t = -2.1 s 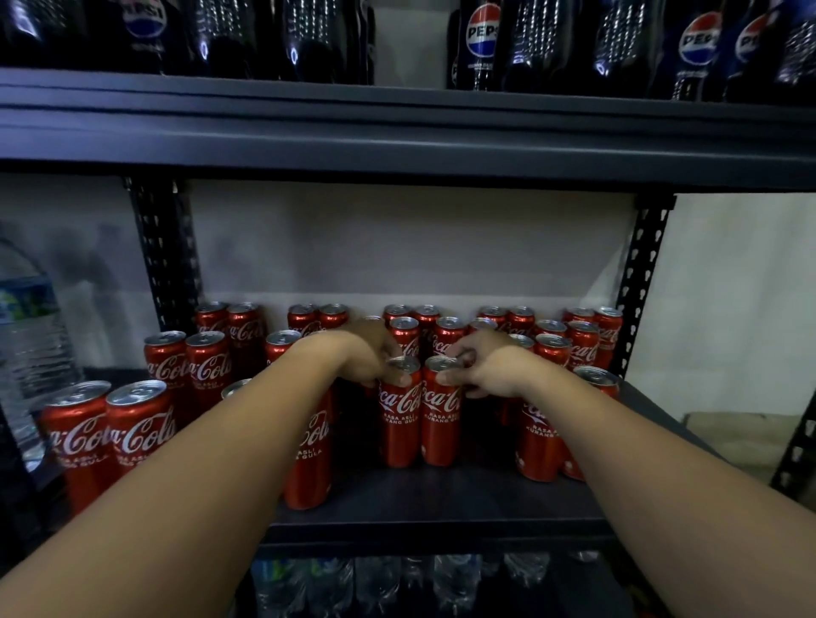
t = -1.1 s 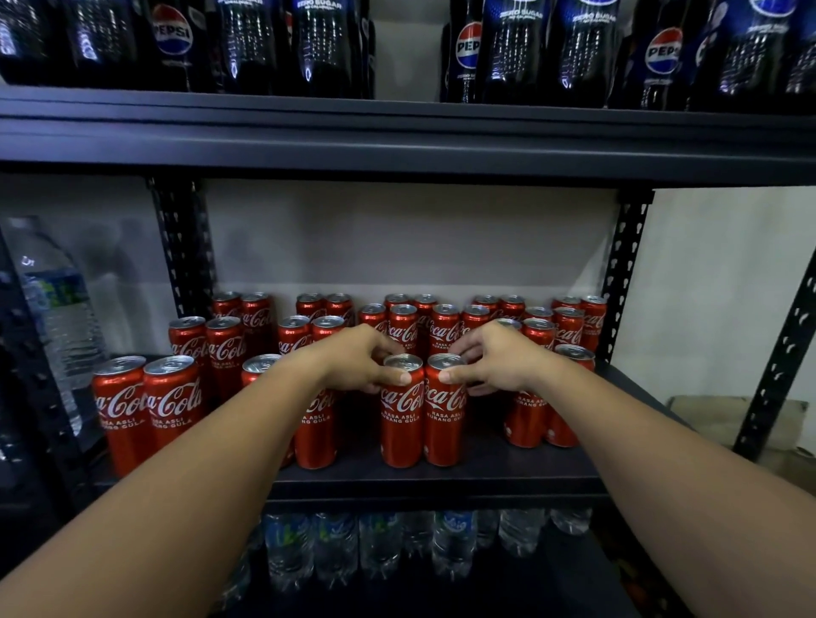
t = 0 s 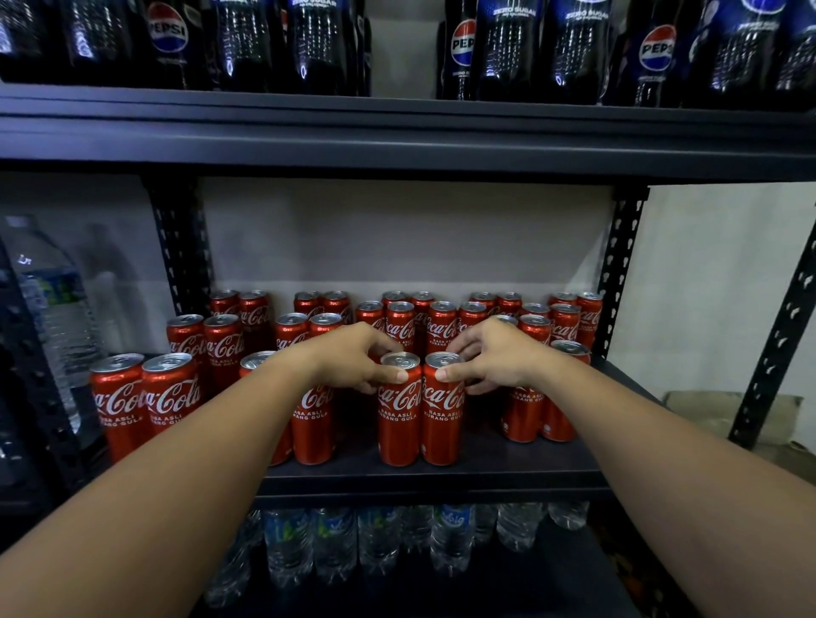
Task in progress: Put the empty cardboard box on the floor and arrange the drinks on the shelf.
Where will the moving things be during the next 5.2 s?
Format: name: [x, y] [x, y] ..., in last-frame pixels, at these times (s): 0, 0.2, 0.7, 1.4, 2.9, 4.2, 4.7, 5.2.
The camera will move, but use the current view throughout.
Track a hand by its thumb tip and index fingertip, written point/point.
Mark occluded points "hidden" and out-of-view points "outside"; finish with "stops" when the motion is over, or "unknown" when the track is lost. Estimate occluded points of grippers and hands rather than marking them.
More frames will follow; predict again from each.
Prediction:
red Coca-Cola can: [400, 330] [400, 330] [400, 330] [395, 332] [367, 331] stops
red Coca-Cola can: [442, 329] [442, 329] [442, 329] [442, 329] [442, 329] [397, 340] stops
red Coca-Cola can: [473, 322] [473, 322] [473, 322] [473, 322] [473, 322] [427, 339] stops
left hand: [405, 375]/[413, 356] [407, 374]/[413, 354] [382, 313]/[388, 305] [372, 311]/[365, 311] [404, 288]/[400, 282] [402, 330]/[400, 319] stops
right hand: [439, 376]/[444, 356] [438, 374]/[445, 347] [432, 327]/[439, 320] [394, 319]/[405, 311] [432, 303]/[435, 285] [427, 324]/[438, 324] [423, 328]/[426, 321] [425, 328]/[429, 326]

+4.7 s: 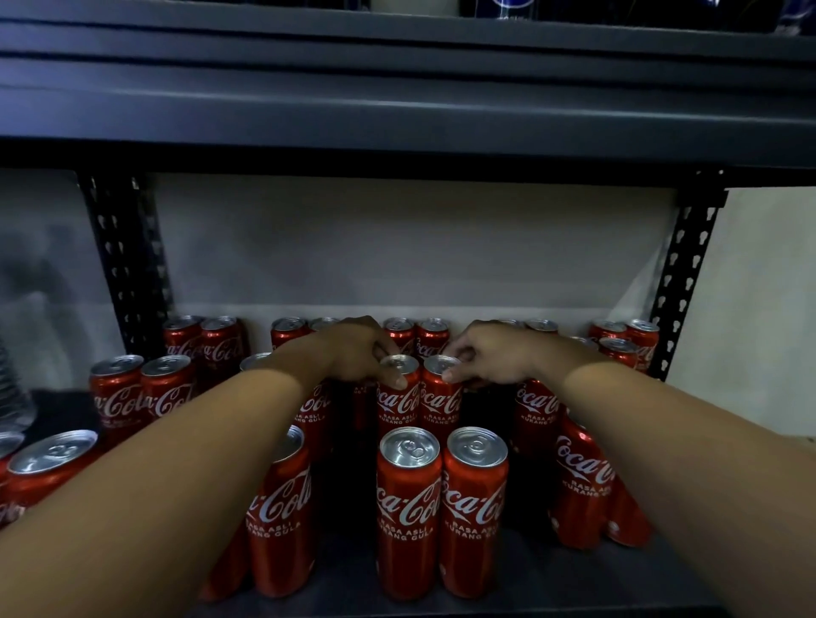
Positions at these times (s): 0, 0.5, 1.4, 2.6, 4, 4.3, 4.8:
left hand: [407, 385]/[402, 359] [407, 388]/[405, 364] [409, 385]/[408, 368] [423, 400]/[412, 390] [476, 432]/[453, 402] [573, 424]/[540, 389] [620, 437]/[584, 412]
right hand: [438, 376]/[440, 364] [440, 377]/[445, 371] [441, 384]/[451, 384] [443, 408]/[449, 397] [485, 473]/[478, 398] [604, 414]/[592, 375] [641, 442]/[631, 397]

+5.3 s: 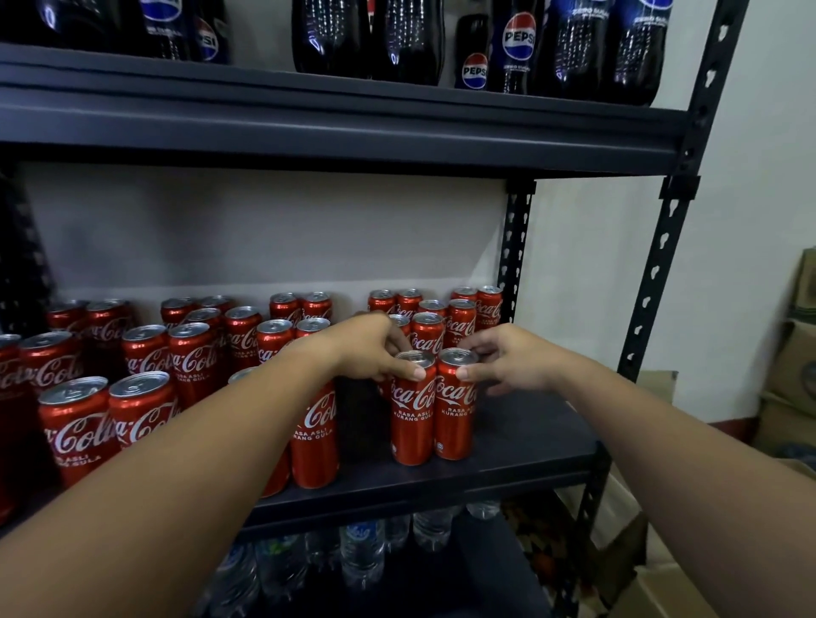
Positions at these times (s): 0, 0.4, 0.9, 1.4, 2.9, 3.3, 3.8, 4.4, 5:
red Coca-Cola can: [432, 313] [432, 313] [432, 313] [432, 313] [485, 354] [512, 380] [532, 399] stops
red Coca-Cola can: [462, 324] [462, 324] [462, 324] [462, 324] [519, 356] [550, 379] [574, 397] stops
left hand: [425, 374]/[415, 356] [424, 377]/[417, 358] [424, 379]/[420, 358] [430, 323]/[416, 326] [505, 327]/[481, 322] [536, 346]/[507, 341] [561, 362]/[527, 358] stops
right hand: [457, 376]/[456, 347] [459, 379]/[454, 354] [460, 380]/[455, 356] [468, 338]/[474, 328] [519, 330]/[528, 329] [552, 351]/[558, 338] [576, 364]/[585, 365] [575, 365]/[580, 363] [576, 364]/[589, 363]

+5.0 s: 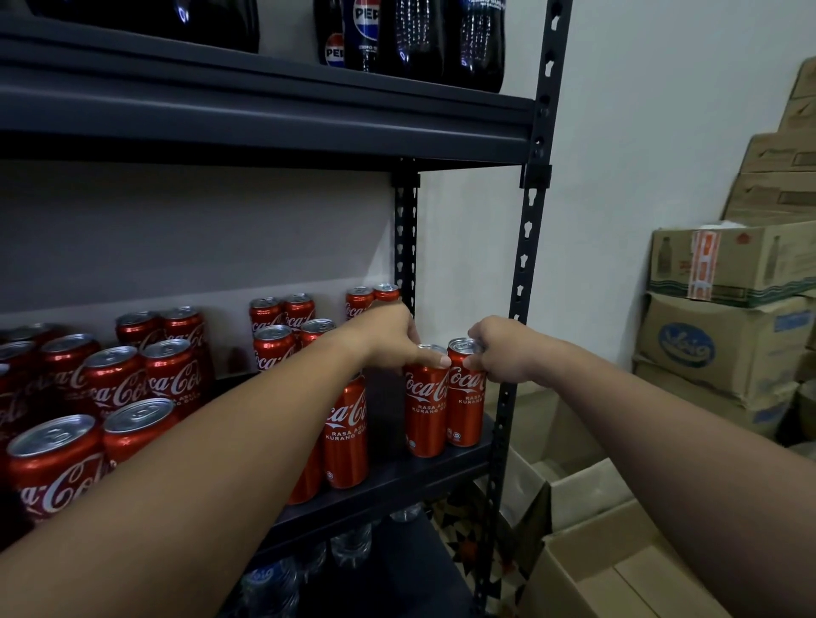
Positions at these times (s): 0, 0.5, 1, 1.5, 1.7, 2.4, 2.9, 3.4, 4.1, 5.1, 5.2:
red Coca-Cola can: [426, 401] [424, 402] [403, 387] stops
red Coca-Cola can: [274, 350] [274, 350] [274, 350] [273, 359] [295, 352] [375, 343] [384, 343] [386, 343] [373, 335] stops
red Coca-Cola can: [318, 336] [318, 336] [318, 336] [304, 349] [327, 344] [403, 336] [411, 333] [411, 332] [392, 332] stops
left hand: [449, 362]/[417, 361] [451, 363]/[417, 358] [314, 318]/[306, 304] [285, 349]/[281, 339] [307, 344]/[302, 335] [392, 329]/[379, 319] [401, 329]/[388, 319] [399, 328]/[387, 322] [370, 322]/[362, 306] [116, 381]/[120, 362] [125, 377]/[122, 366]
right hand: [462, 360]/[473, 357] [460, 362]/[471, 343] [369, 328]/[382, 315] [305, 340]/[312, 333] [326, 338]/[335, 321] [408, 324]/[415, 318] [414, 323]/[423, 323] [414, 323]/[419, 321] [410, 313]/[418, 281] [156, 370]/[173, 340] [162, 367]/[178, 340]

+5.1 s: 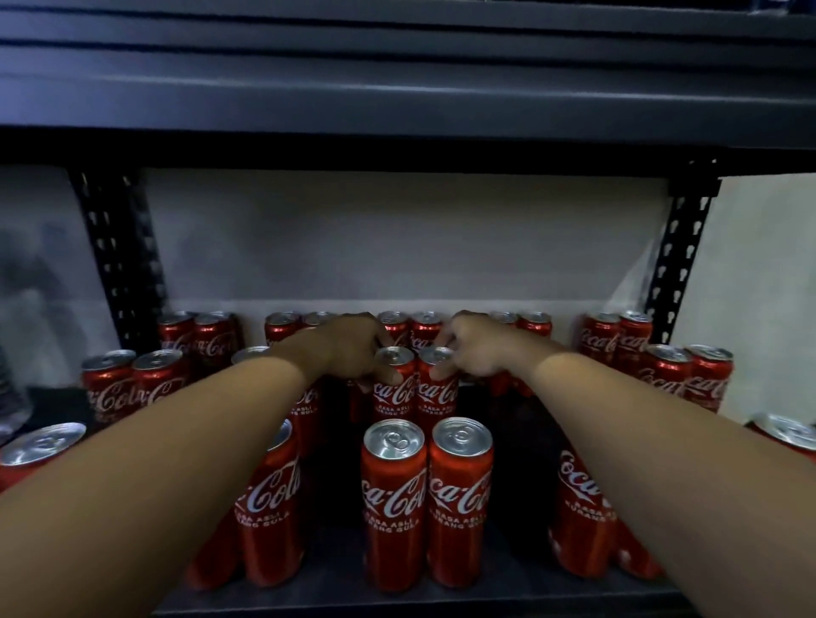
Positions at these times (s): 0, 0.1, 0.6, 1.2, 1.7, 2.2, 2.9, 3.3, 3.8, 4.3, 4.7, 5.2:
red Coca-Cola can: [313, 346] [313, 346] [313, 346] [313, 346] [313, 346] [313, 346] [312, 349] [312, 351] [314, 366] [357, 376] [382, 385] [392, 390]
red Coca-Cola can: [365, 351] [365, 351] [365, 351] [365, 351] [365, 351] [365, 351] [365, 351] [347, 369] [348, 369] [390, 375] [420, 383] [433, 388]
red Coca-Cola can: [394, 386] [400, 385] [481, 389] [551, 388] [555, 390] [545, 392] [534, 394] stops
red Coca-Cola can: [436, 386] [441, 385] [514, 392] [579, 387] [582, 389] [576, 389] [574, 376] stops
left hand: [400, 382]/[397, 361] [407, 380]/[399, 367] [484, 375]/[468, 368] [550, 370]/[532, 361] [547, 375]/[533, 363] [538, 375]/[527, 352] [422, 343]/[418, 322] [323, 330]/[309, 320] [324, 338]/[298, 339] [360, 335]/[346, 335] [390, 349]/[374, 349] [405, 360]/[384, 359]
right hand: [429, 377]/[435, 347] [433, 375]/[439, 347] [511, 371]/[510, 345] [575, 366]/[567, 337] [581, 371]/[571, 345] [574, 376]/[566, 348] [466, 345]/[469, 308] [355, 343]/[364, 320] [347, 349]/[361, 338] [390, 351]/[402, 345] [420, 361]/[426, 348] [433, 372]/[439, 355]

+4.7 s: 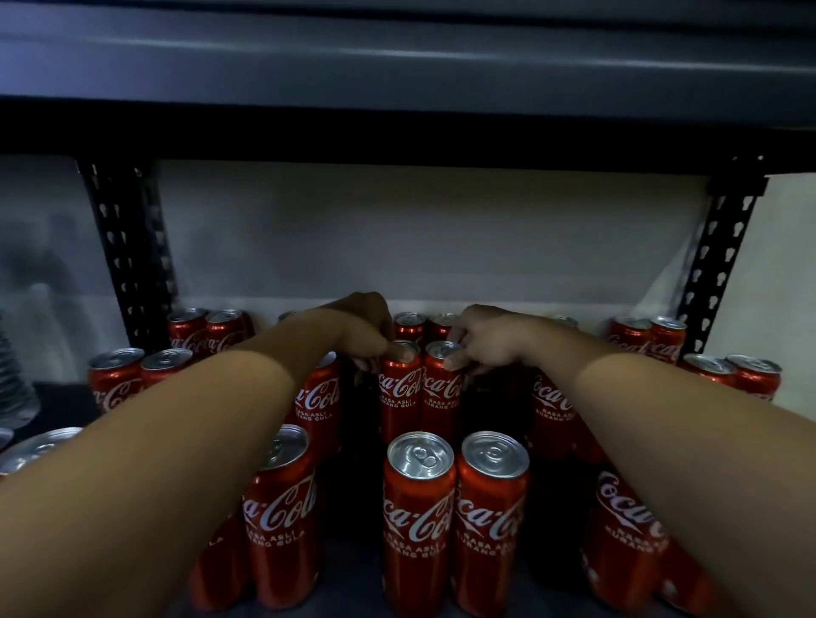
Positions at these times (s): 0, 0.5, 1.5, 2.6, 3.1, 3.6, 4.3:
red Coca-Cola can: [400, 391] [412, 397] [415, 395] [421, 387] stops
red Coca-Cola can: [442, 390] [457, 396] [463, 395] [464, 385] stops
red Coca-Cola can: [689, 561] [689, 561] [689, 561] [689, 561] [689, 561] [689, 561] [697, 522]
left hand: [410, 353]/[392, 352] [427, 366]/[403, 364] [422, 386]/[406, 359] [453, 510]/[451, 451] [456, 502]/[448, 448] [610, 465]/[568, 405] [690, 490]/[654, 430]
right hand: [442, 367]/[448, 353] [456, 379]/[462, 360] [468, 391]/[469, 363] [487, 509]/[466, 419] [487, 510]/[465, 417] [648, 495]/[601, 391] [740, 512]/[688, 433]

